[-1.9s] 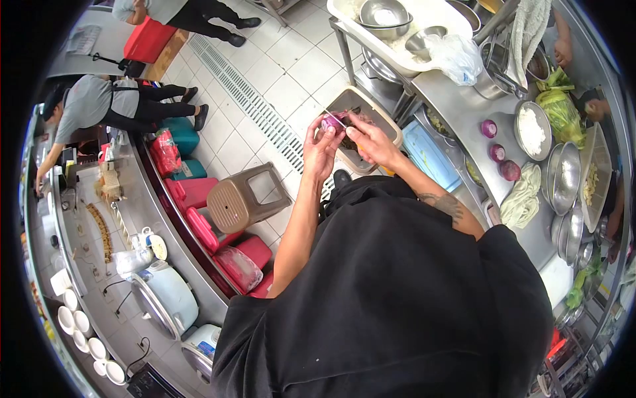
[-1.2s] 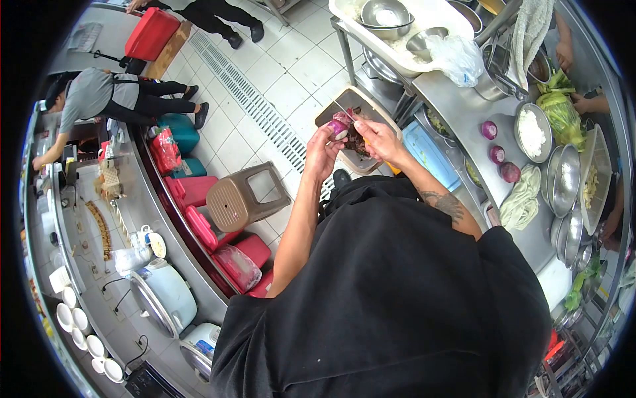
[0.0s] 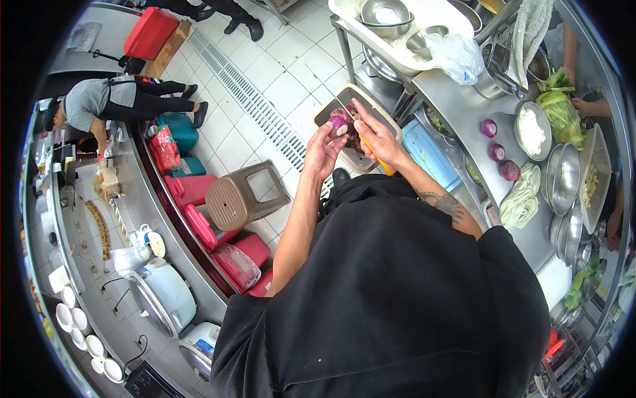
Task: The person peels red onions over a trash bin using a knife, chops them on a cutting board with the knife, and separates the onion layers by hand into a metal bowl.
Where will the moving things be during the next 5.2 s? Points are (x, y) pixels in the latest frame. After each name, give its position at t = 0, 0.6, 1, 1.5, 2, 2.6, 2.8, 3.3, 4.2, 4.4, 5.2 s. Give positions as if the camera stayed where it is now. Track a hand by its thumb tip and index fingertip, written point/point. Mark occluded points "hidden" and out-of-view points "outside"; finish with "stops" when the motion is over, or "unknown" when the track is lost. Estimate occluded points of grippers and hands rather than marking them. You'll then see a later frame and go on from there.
knife with orange handle: (352, 118) (341, 121) (340, 123) (340, 119) (351, 118) (351, 112) (353, 113) (357, 114) (347, 116) (343, 124) (342, 122)
left hand: (327, 123)/(336, 121) (328, 120)/(338, 121) (326, 121)/(335, 121) (324, 121)/(334, 120) (331, 128)/(338, 116) (339, 133)/(338, 117) (341, 137)/(338, 118) (346, 123)/(343, 114) (340, 129)/(334, 122) stops
right hand: (359, 121)/(352, 109) (352, 129)/(351, 115) (350, 132)/(347, 114) (350, 131)/(347, 116) (356, 123)/(352, 114) (358, 118)/(352, 118) (359, 118)/(352, 123) (361, 115)/(360, 116) (355, 121)/(353, 114) (350, 129)/(349, 122) (349, 128)/(347, 118)

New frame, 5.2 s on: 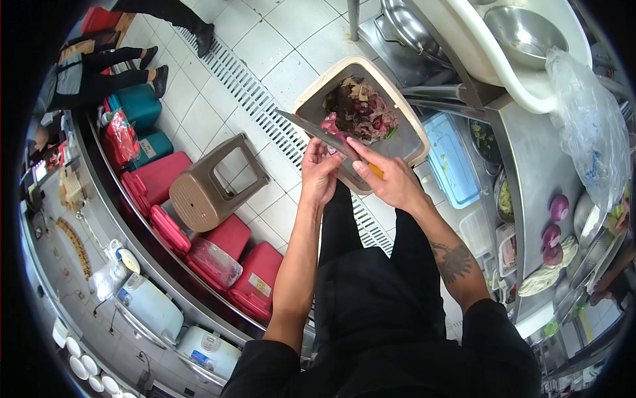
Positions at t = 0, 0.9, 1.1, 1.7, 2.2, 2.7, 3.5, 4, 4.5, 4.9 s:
knife with orange handle: (345, 148) (349, 146) (347, 151) (354, 140) (348, 144) (353, 144) (354, 141) (368, 117) (381, 113) (364, 130)
red onion: (334, 148) (339, 148) (345, 144) (341, 147) (338, 148) (339, 143) (341, 145) (352, 133) (332, 146) (326, 146)
left hand: (342, 155)/(329, 133) (329, 155)/(332, 134) (341, 153)/(338, 130) (346, 156)/(338, 129) (348, 156)/(342, 134) (349, 149)/(338, 133) (353, 150)/(345, 133) (337, 143)/(330, 124) (320, 156)/(328, 128) (325, 157)/(320, 133)
right hand: (357, 165)/(353, 139) (362, 162)/(364, 134) (359, 165)/(362, 134) (366, 155)/(362, 140) (368, 157)/(371, 129) (368, 157)/(369, 142) (366, 152)/(368, 166) (380, 133)/(376, 145) (386, 121)/(377, 122) (372, 138)/(383, 121)

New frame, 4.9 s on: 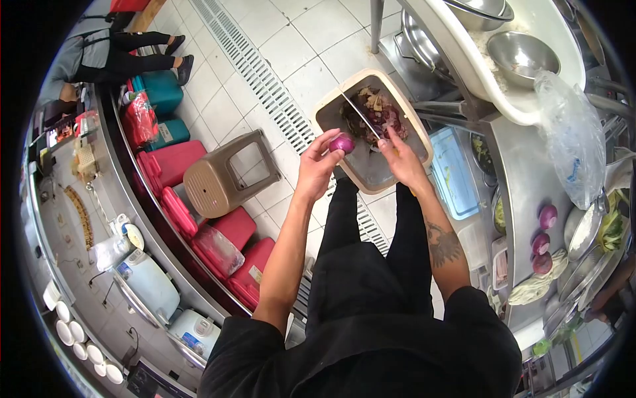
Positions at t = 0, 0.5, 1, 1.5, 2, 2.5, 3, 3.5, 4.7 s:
knife with orange handle: (376, 134) (348, 149) (370, 138) (369, 137) (372, 124) (433, 269) (459, 365) (518, 347) (516, 357)
red onion: (342, 143) (345, 148) (346, 148) (333, 151) (318, 203) (380, 264) (479, 327) (531, 309) (532, 304)
left hand: (341, 153)/(337, 132) (353, 162)/(342, 133) (353, 161)/(340, 134) (324, 150)/(332, 142) (304, 208)/(320, 195) (387, 257)/(388, 272) (479, 339)/(486, 330) (522, 319)/(536, 315) (528, 259)/(555, 252)
right hand: (382, 142)/(393, 128) (362, 166)/(363, 140) (377, 152)/(374, 139) (376, 151)/(375, 128) (370, 131)/(380, 107) (419, 289)/(450, 268) (452, 364)/(451, 364) (505, 350)/(507, 354) (502, 361)/(506, 364)

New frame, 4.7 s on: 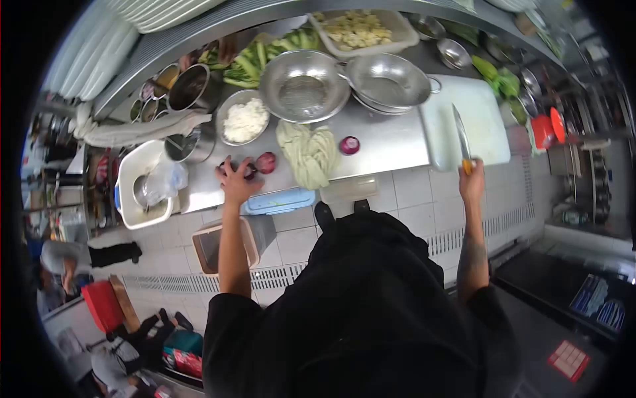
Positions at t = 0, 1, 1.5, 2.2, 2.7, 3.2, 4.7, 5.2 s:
knife with orange handle: (463, 144) (459, 117) (478, 185) (476, 132) (482, 139) hidden (473, 127) (473, 127)
red onion: (228, 166) (391, 128) (404, 135) stops
red onion: (249, 170) (402, 139) stops
small deep metal bowl: hidden hidden hidden hidden hidden hidden (467, 230) (532, 162)
left hand: (255, 183)/(246, 159) (408, 147)/(404, 128) (454, 171)/(437, 147) (355, 306)/(350, 307) (411, 306)/(411, 306) (408, 287)/(406, 287) (469, 249)/(467, 244) (505, 210)/(503, 203)
right hand: (462, 168)/(472, 160) (475, 144)/(478, 130) (496, 208)/(502, 197) (491, 164)/(494, 156) (471, 179)/(470, 175) (457, 104)/(458, 99) (477, 214)/(466, 216) (535, 170)/(535, 165)

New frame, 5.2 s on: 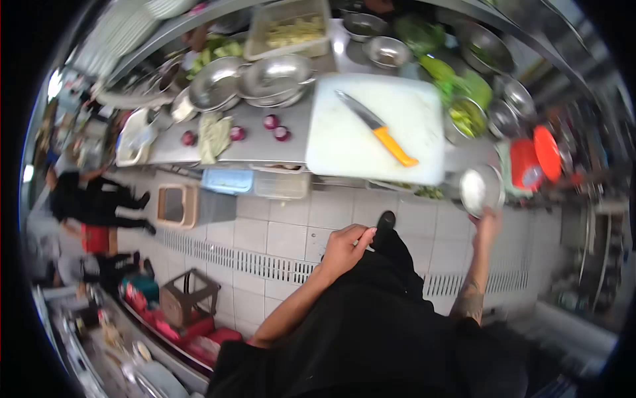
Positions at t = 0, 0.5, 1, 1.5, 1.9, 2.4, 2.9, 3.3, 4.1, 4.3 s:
knife with orange handle: (377, 127) (377, 127) (377, 123) (396, 146) (388, 151) (384, 152) (408, 153) (398, 157) (395, 160) (388, 160)
red onion: (281, 132) (281, 132) (280, 124) (371, 133) stops
small deep metal bowl: (481, 191) (492, 157) stops
left hand: (370, 234)/(369, 223) (270, 134)/(258, 129) (291, 127)/(278, 116) (371, 140)/(368, 123) (370, 145)/(371, 131) (369, 142)/(371, 130) (377, 140)/(378, 125) (376, 145)/(376, 130) stops
right hand: (486, 205)/(492, 201) (456, 173)/(461, 166) (385, 143)/(392, 130) (402, 165)/(409, 162) (403, 176)/(405, 169) (394, 173)/(396, 168) (409, 165)/(416, 164) (403, 175)/(407, 171) (406, 183)/(407, 177) (396, 179)/(398, 173)

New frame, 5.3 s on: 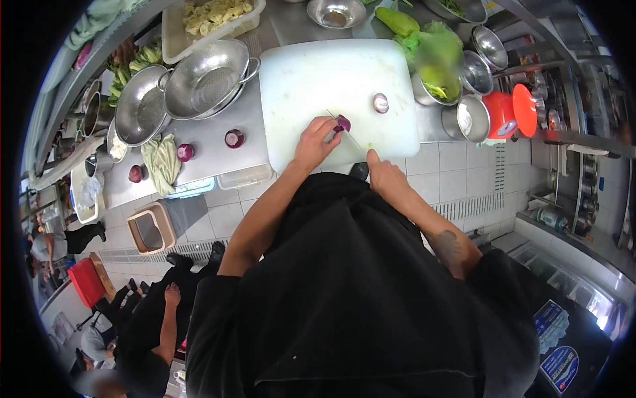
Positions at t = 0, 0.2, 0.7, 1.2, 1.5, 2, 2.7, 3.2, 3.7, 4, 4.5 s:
knife with orange handle: (360, 148) (364, 145) (354, 160) (384, 143) (371, 143) (366, 147) (362, 140) (358, 151) (355, 145) (359, 147) (362, 141)
red onion: (185, 152) (185, 152) (185, 152) (185, 152) (185, 152) (185, 152) (185, 152) (185, 152) (185, 152) (185, 152) (213, 148)
red onion: (341, 123) (344, 123) (356, 113) (367, 104) stops
red onion half: (381, 102) (381, 102) (386, 105) (342, 126) (327, 123) (328, 123) (326, 124) (328, 123) (334, 121) stops
left hand: (338, 133)/(338, 124) (339, 133)/(339, 124) (391, 109)/(388, 89) (352, 136)/(349, 116) (331, 134)/(331, 117) (330, 133)/(332, 121) (326, 134)/(326, 124) (327, 135)/(325, 125) (326, 135)/(325, 125) (246, 135)/(235, 125) (222, 150)/(208, 134)
right hand: (375, 171)/(376, 164) (378, 161)/(379, 154) (369, 175)/(366, 166) (390, 156)/(394, 157) (381, 160)/(385, 153) (381, 165)/(384, 158) (374, 158)/(375, 149) (379, 173)/(381, 168) (369, 167)/(369, 155) (374, 164)/(376, 155) (372, 157)/(373, 151)

